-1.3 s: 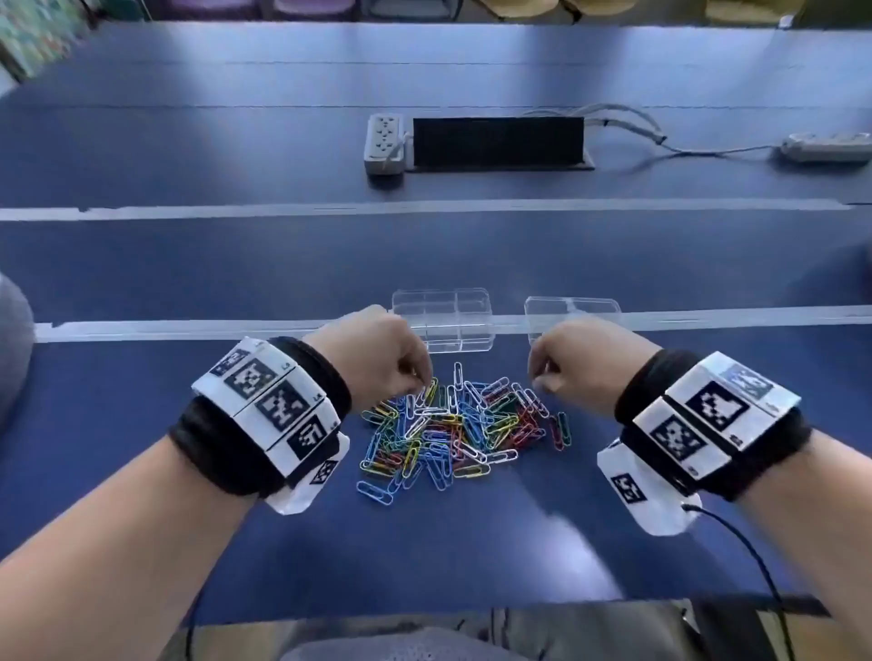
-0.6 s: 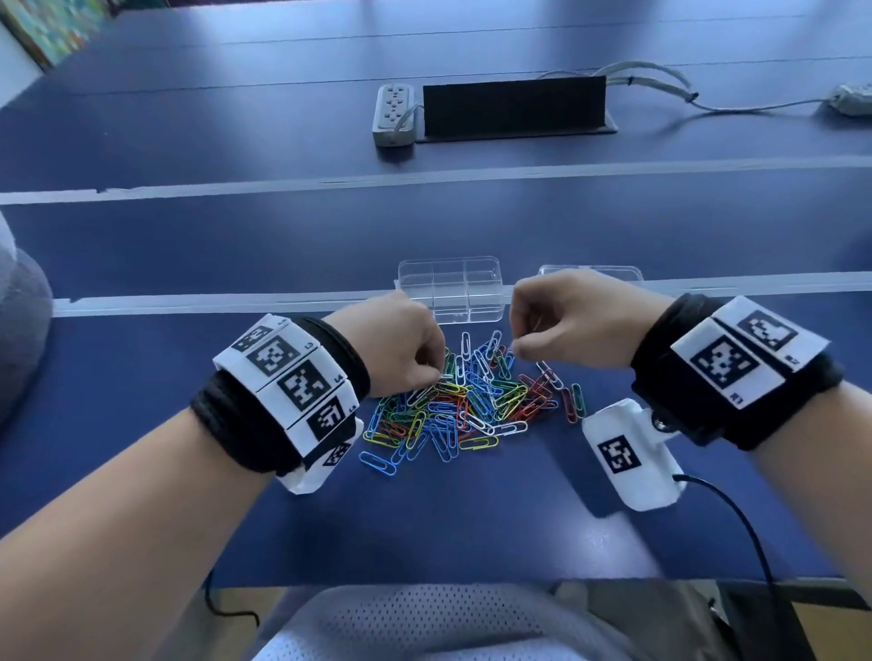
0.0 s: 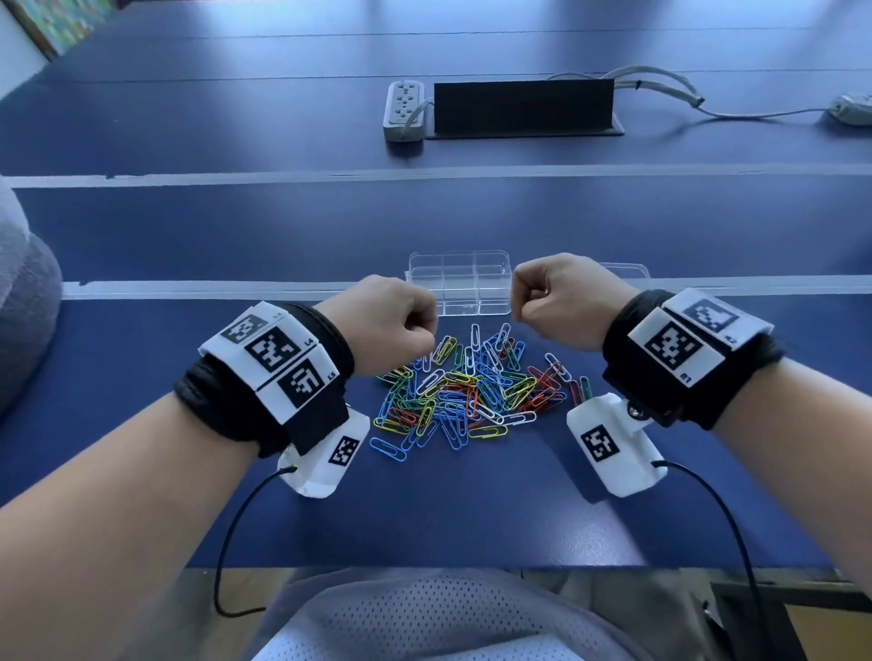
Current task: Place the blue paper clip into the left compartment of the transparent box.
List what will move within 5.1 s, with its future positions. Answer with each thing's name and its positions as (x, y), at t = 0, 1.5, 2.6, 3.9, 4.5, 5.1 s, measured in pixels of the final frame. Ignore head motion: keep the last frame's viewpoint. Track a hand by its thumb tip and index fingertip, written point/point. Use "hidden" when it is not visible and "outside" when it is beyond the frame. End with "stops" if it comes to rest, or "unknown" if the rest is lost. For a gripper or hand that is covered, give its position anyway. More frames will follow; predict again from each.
silver-white paper clip: hidden (557, 368) (563, 372) (564, 356) (490, 263) (492, 300)
left hand: (422, 331)/(427, 344) (452, 372)/(445, 362) (436, 341)/(407, 354) (418, 340)/(412, 346) (483, 253)/(480, 261) (494, 263)/(498, 259)
right hand: (538, 303)/(520, 319) (559, 323)/(533, 334) (543, 352)/(541, 350) (558, 352)/(567, 365) (517, 265)/(486, 277) (513, 250)/(497, 267)

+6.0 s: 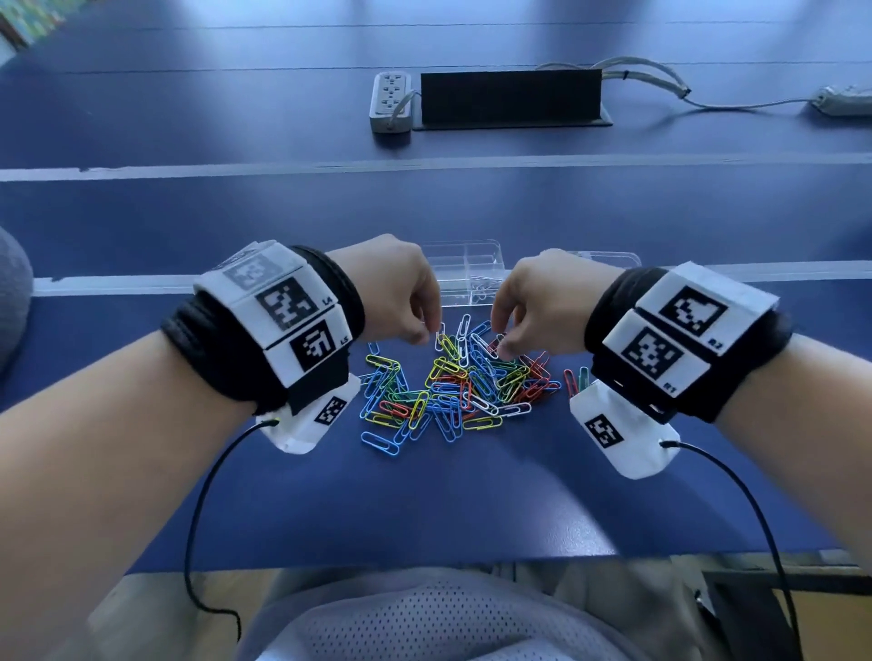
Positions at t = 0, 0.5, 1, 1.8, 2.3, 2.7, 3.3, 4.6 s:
blue paper clip: hidden (369, 379) (376, 381) (371, 356) (368, 341) (382, 344) hidden (374, 340)
left hand: (431, 334)/(439, 330) (381, 367)/(377, 366) (378, 375)/(376, 378) (373, 341)/(375, 360) (376, 395)/(369, 400) (394, 358)/(390, 364) (405, 329)/(416, 343) (385, 354)/(398, 345)
right hand: (489, 352)/(492, 338) (507, 348)/(487, 341) (504, 363)/(480, 348) (463, 391)/(474, 379) (463, 366)/(473, 370) (478, 338)/(472, 336) (503, 320)/(473, 341) (487, 337)/(476, 350)

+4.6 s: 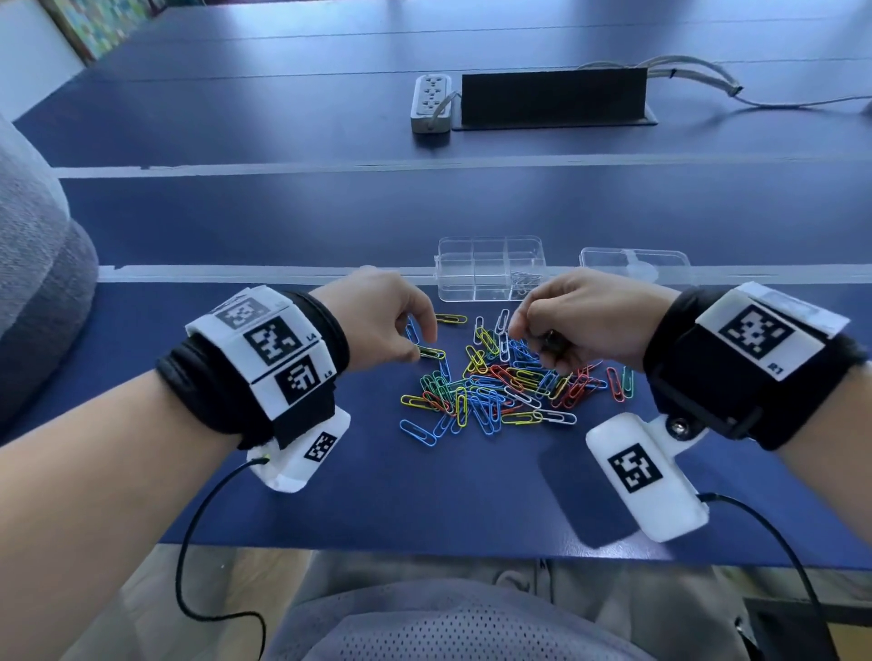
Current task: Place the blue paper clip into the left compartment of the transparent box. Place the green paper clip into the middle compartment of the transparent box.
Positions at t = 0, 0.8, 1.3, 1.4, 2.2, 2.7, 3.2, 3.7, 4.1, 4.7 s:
blue paper clip: (413, 330) (426, 288) (437, 286) (439, 286) (456, 284) stops
green paper clip: hidden hidden (495, 265) (496, 277) (490, 283) stops
left hand: (423, 344)/(437, 336) (421, 291)/(434, 290) (453, 255)/(481, 256) (459, 257)/(483, 256) (451, 267)/(462, 258) (431, 369)/(440, 361) (425, 375)/(428, 362) (428, 374)/(432, 375) (398, 364)/(380, 355) (386, 322)/(402, 336)
right hand: (528, 330)/(516, 342) (530, 288)/(501, 284) (499, 262)/(481, 249) (496, 257)/(475, 252) (514, 256)/(479, 257) (476, 362)/(459, 373) (447, 377)/(446, 377) (469, 338)/(453, 359) (448, 373)/(453, 372) (446, 343)/(435, 360)

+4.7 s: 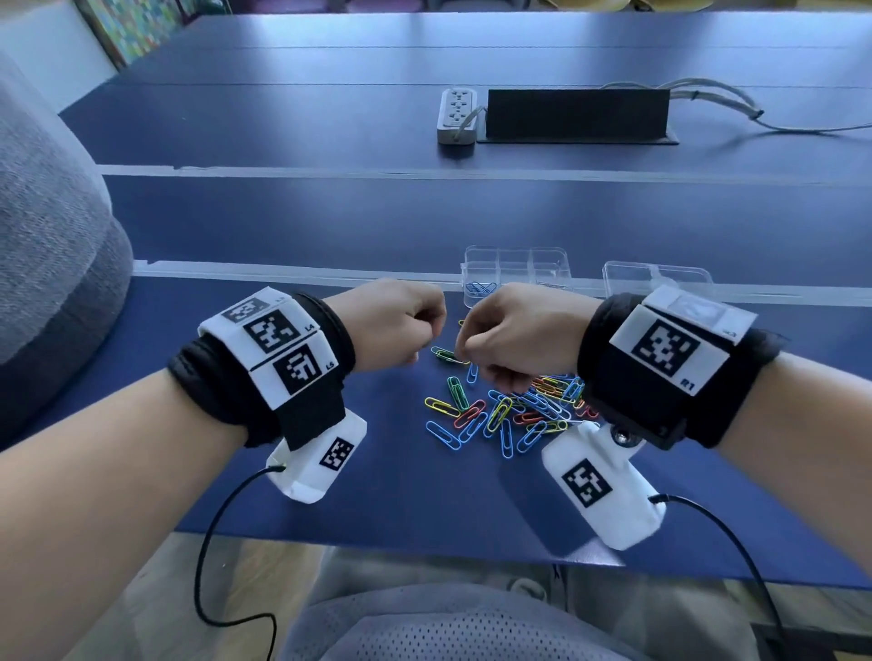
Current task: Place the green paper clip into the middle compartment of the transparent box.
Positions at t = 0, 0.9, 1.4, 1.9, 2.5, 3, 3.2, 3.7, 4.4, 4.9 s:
transparent compartment box: (516, 273) (516, 273) (516, 273) (516, 273) (516, 273) (529, 283) (530, 284) (528, 275) stops
bunch of green paper clips: hidden hidden (520, 304) (559, 290) (538, 271) (522, 290) stops
left hand: (415, 326)/(432, 339) (449, 343)/(430, 338) (448, 342)/(429, 330) (455, 278)/(469, 273) (507, 245)/(526, 254) (524, 250)/(551, 243) (524, 248)/(549, 236) (478, 349)/(493, 344) (463, 337)/(482, 347) (479, 348)/(479, 355)
right hand: (475, 349)/(462, 365) (467, 355)/(485, 375) (492, 300)/(531, 307) (515, 286)/(522, 283) (517, 231)/(517, 241) (555, 230)/(553, 235) (571, 239)/(553, 232) (530, 365)/(541, 360) (553, 343)/(536, 359) (528, 377)/(530, 390)

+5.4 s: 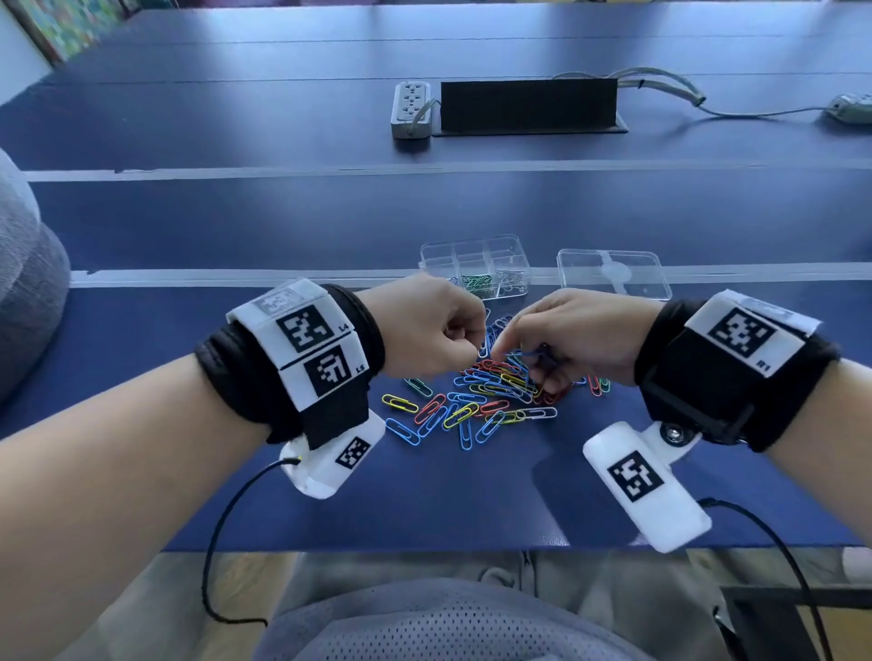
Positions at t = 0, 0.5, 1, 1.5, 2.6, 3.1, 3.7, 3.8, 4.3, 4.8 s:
bunch of blue paper clips: (542, 356) (540, 315) (537, 278) (535, 244) (507, 256) stops
white paper clip: (482, 320) (482, 320) (482, 320) (482, 320) (482, 320) (482, 320) (482, 320) (482, 320) (482, 320) (509, 297)
left hand: (462, 347)/(473, 360) (480, 368)/(487, 370) (461, 344)/(470, 342) (437, 260)/(463, 269) (450, 267)/(466, 266) (453, 318)/(457, 310) (462, 323)/(462, 325) (456, 314)/(468, 315) (448, 321)/(448, 326) (451, 302)/(466, 306)
right hand: (512, 349)/(500, 367) (496, 389)/(494, 389) (509, 360)/(488, 352) (511, 243)/(501, 247) (518, 230)/(483, 228) (532, 301)/(518, 307) (500, 327)/(507, 327) (493, 334)/(507, 326) (503, 302)/(455, 311) (484, 302)/(477, 316)

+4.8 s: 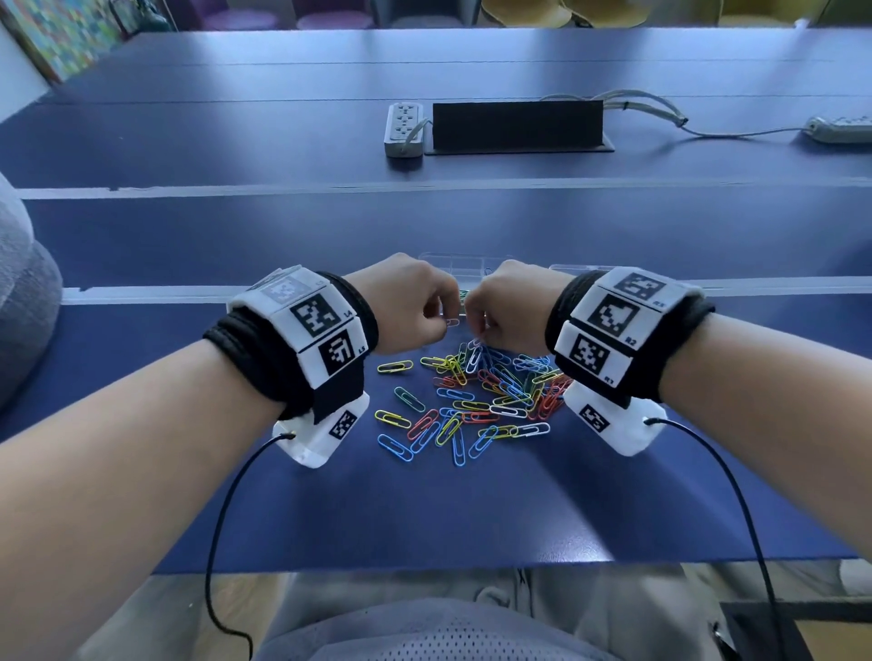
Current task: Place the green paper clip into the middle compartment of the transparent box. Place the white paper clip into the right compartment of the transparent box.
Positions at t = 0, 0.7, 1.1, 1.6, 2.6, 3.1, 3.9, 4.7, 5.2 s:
white paper clip: (500, 312) (541, 278) (539, 302) (535, 333) (487, 260) (508, 270) hidden hidden hidden
left hand: (443, 318)/(458, 321) (460, 311)/(479, 333) (487, 360)/(490, 341) (471, 324)/(462, 318) (456, 267)/(484, 245) (497, 271)/(513, 252) (504, 267)/(525, 276) (492, 350)/(504, 338) (489, 333)/(485, 339)
right hand: (476, 317)/(469, 330) (547, 286)/(529, 285) (519, 367)/(532, 363) (537, 338)/(548, 342) (502, 250)/(473, 253) (521, 242)/(509, 232) (562, 262)/(533, 235) (530, 340)/(533, 337) (537, 328)/(526, 335)

